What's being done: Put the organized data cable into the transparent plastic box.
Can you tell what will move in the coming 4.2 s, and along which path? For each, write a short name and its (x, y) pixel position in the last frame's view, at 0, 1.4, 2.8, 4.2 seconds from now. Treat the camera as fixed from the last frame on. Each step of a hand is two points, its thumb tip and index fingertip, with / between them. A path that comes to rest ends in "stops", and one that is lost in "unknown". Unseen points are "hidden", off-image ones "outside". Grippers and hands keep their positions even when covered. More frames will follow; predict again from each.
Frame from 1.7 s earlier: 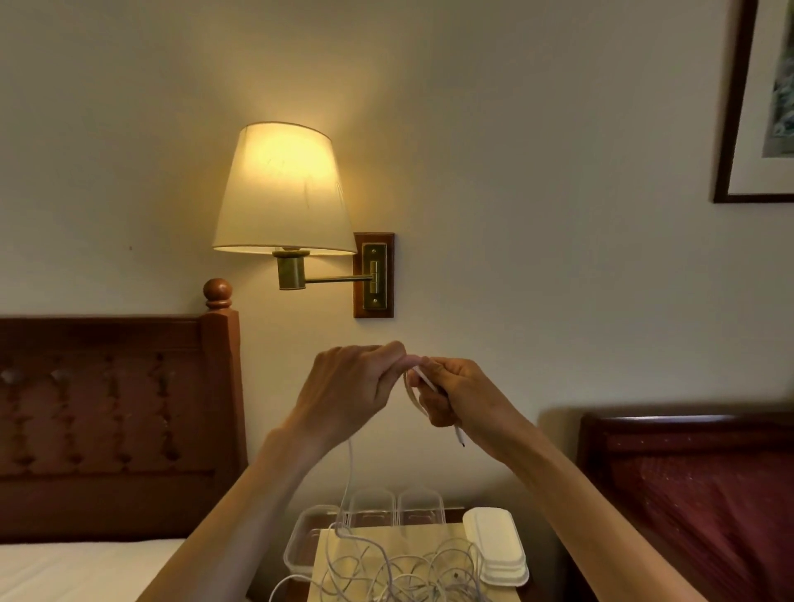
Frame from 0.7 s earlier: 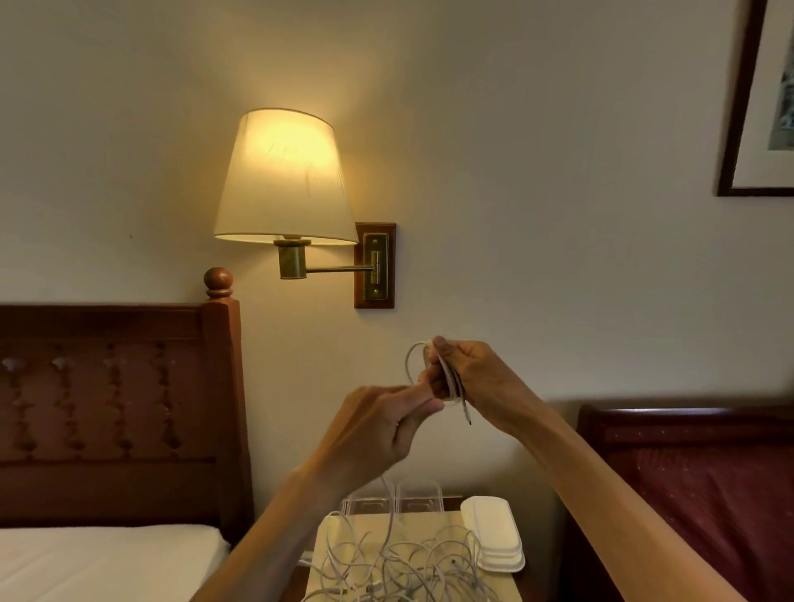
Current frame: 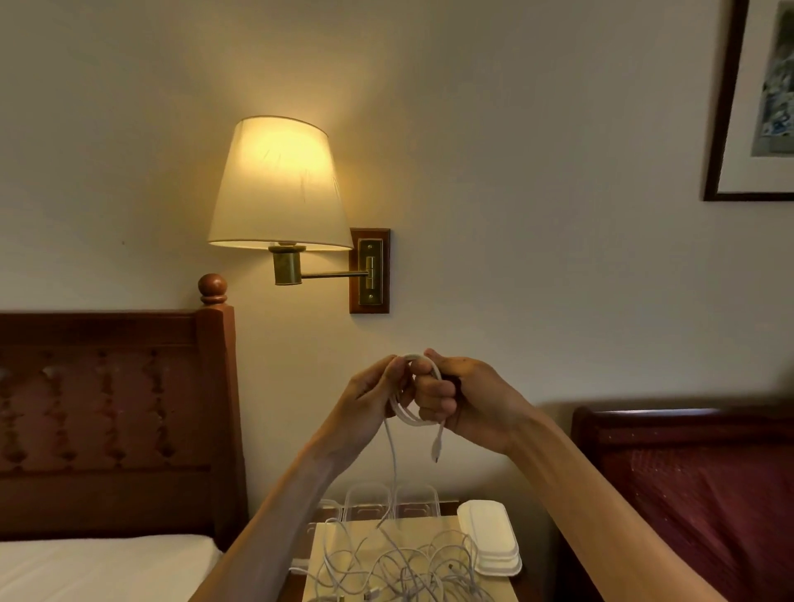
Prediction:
white USB cable: (416, 392) (414, 395) (411, 397) (410, 355)
left hand: (401, 359)/(431, 369) (395, 352)/(391, 365) (380, 372)/(385, 393) (390, 401)/(401, 425)
right hand: (427, 348)/(421, 374) (420, 351)/(404, 386) (427, 353)/(437, 384) (435, 320)/(432, 344)

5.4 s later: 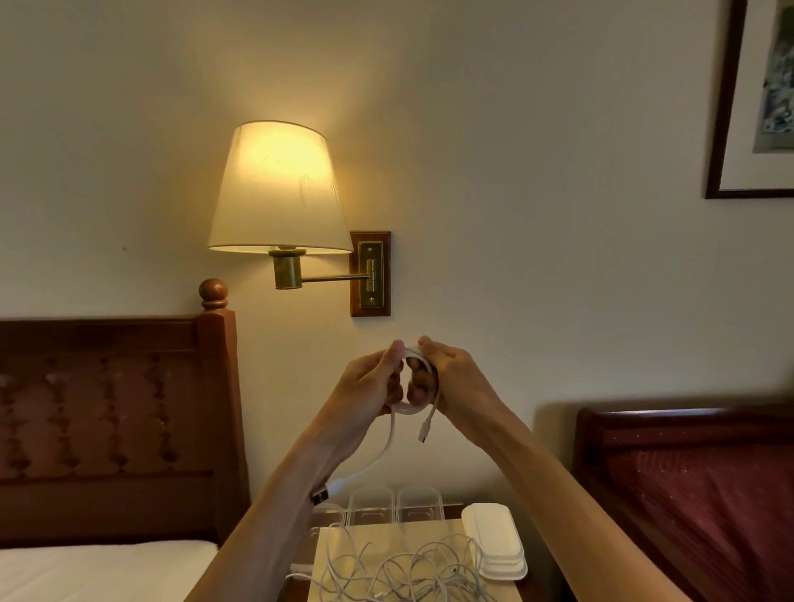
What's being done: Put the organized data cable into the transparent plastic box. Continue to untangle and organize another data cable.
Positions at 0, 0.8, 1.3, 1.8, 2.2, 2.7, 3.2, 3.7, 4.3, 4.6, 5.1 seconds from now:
white USB cable: (413, 382) (400, 381) (389, 375) (384, 375) (385, 380) (408, 393) (408, 396) (484, 537) outside outside hidden
left hand: (403, 342)/(417, 377) (380, 344)/(391, 382) (364, 340)/(371, 374) (356, 345)/(365, 378) (349, 352)/(359, 383) (376, 362)/(382, 395) (387, 364)/(414, 382) (434, 545)/(441, 539) outside outside outside
right hand: (422, 338)/(407, 371) (409, 371)/(419, 372) (403, 397)/(404, 377) (372, 450)/(369, 422) (431, 392)/(430, 382) (427, 381)/(408, 380) (427, 388)/(414, 378) (499, 532)/(487, 518) outside outside outside

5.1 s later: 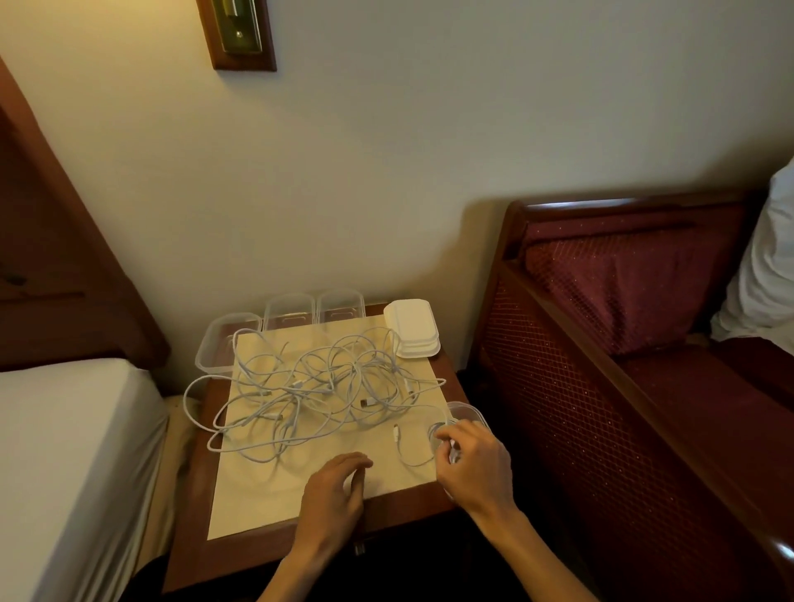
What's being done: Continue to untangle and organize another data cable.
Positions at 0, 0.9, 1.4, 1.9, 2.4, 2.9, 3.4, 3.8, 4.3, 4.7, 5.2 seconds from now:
transparent plastic box: (341, 312) (339, 301) (349, 268) (356, 478) (372, 494) (373, 440) (373, 440) (373, 440) (373, 440) hidden hidden
light grey data cable: hidden hidden hidden hidden hidden hidden (325, 368) (303, 287) (263, 180) (254, 137) (238, 123)
left hand: (362, 470)/(375, 463) (321, 319)/(320, 323) (315, 290)/(325, 295) (325, 476)/(332, 494) (342, 491)/(354, 515) (350, 431)/(337, 443) (316, 378)/(315, 377) (283, 251)/(290, 255) (220, 63)/(233, 62) (210, 214)/(209, 180) (200, 115)/(215, 110)
right hand: (445, 443)/(435, 440) (367, 308)/(368, 313) (385, 285)/(386, 300) (418, 432)/(416, 431) (432, 386)/(430, 400) (405, 312)/(406, 319) (400, 300)/(397, 304) (399, 347)/(401, 339) (308, 231)/(297, 236) (318, 114)/(300, 139) (308, 145)/(304, 187)

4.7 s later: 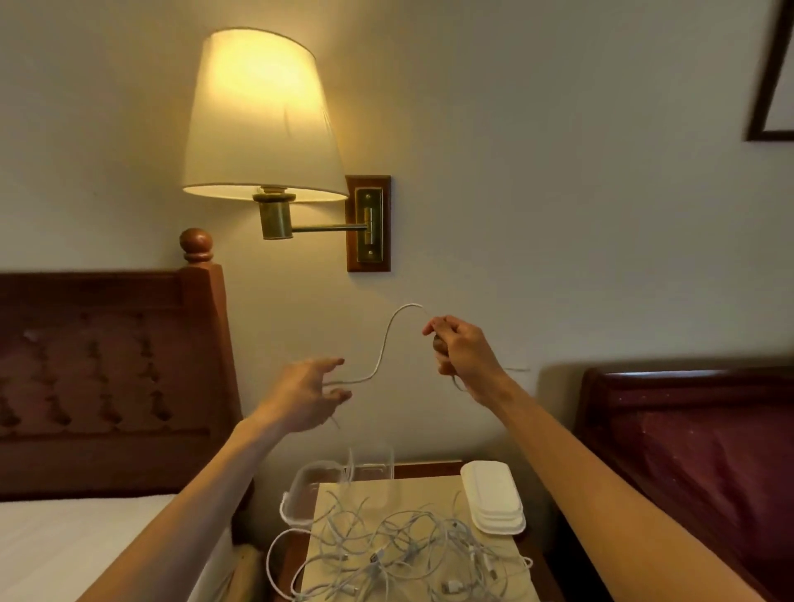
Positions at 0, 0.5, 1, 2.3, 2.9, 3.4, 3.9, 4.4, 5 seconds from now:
light grey data cable: (388, 333) (390, 335) (389, 348) (425, 333) (422, 319) (471, 304) (448, 364) (423, 357) (455, 299)
left hand: (349, 388)/(349, 360) (367, 330)/(376, 326) (340, 329)/(347, 322) (428, 296)/(413, 332) (410, 268)/(405, 307) (387, 392)/(389, 425) (440, 352)/(439, 353) (419, 304)/(408, 319) (364, 371)/(371, 397)
right hand: (436, 318)/(422, 336) (436, 349)/(432, 380) (448, 364)/(441, 391) (427, 287)/(411, 331) (445, 283)/(446, 307) (493, 257)/(493, 267) (433, 308)/(414, 354) (437, 310)/(437, 342) (478, 252)/(476, 270)

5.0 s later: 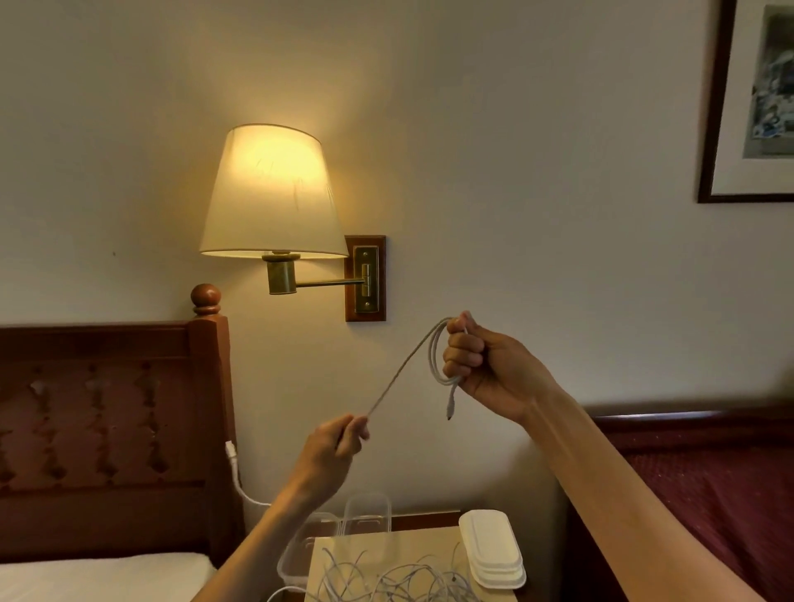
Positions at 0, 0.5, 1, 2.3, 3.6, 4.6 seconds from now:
light grey data cable: (443, 353) (428, 395) (411, 400) (418, 407) (411, 400) (404, 414)
left hand: (362, 419)/(368, 445) (411, 373)/(403, 384) (395, 355)/(392, 373) (378, 388)/(391, 381) (398, 394)/(390, 383) (383, 381)/(393, 419)
right hand: (460, 312)/(458, 329) (419, 354)/(406, 388) (422, 356)/(419, 380) (419, 370)/(415, 405) (424, 353)/(413, 386) (413, 363)/(398, 376)

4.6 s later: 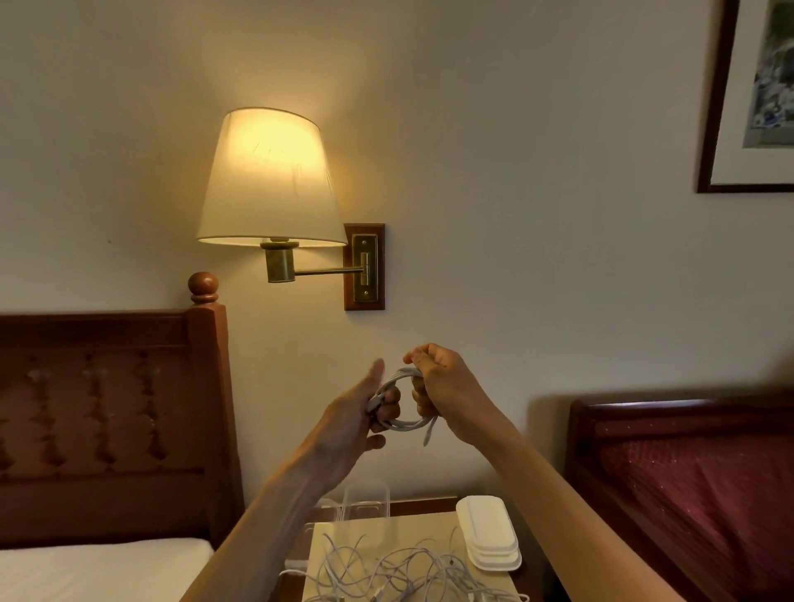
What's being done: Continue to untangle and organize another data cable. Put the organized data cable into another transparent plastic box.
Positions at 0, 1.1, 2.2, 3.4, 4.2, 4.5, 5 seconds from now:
light grey data cable: (404, 400) (399, 398) (416, 442) outside outside stops
long tangled white cable: hidden hidden hidden hidden (422, 581) (417, 563) (420, 549)
left hand: (384, 367)/(394, 405) (374, 378)/(390, 404) (399, 442)/(411, 447) outside outside outside outside
right hand: (413, 350)/(398, 363) (409, 387)/(415, 376) (437, 434)/(416, 437) outside (436, 555)/(443, 569) (433, 530)/(436, 549) (435, 514)/(427, 529)

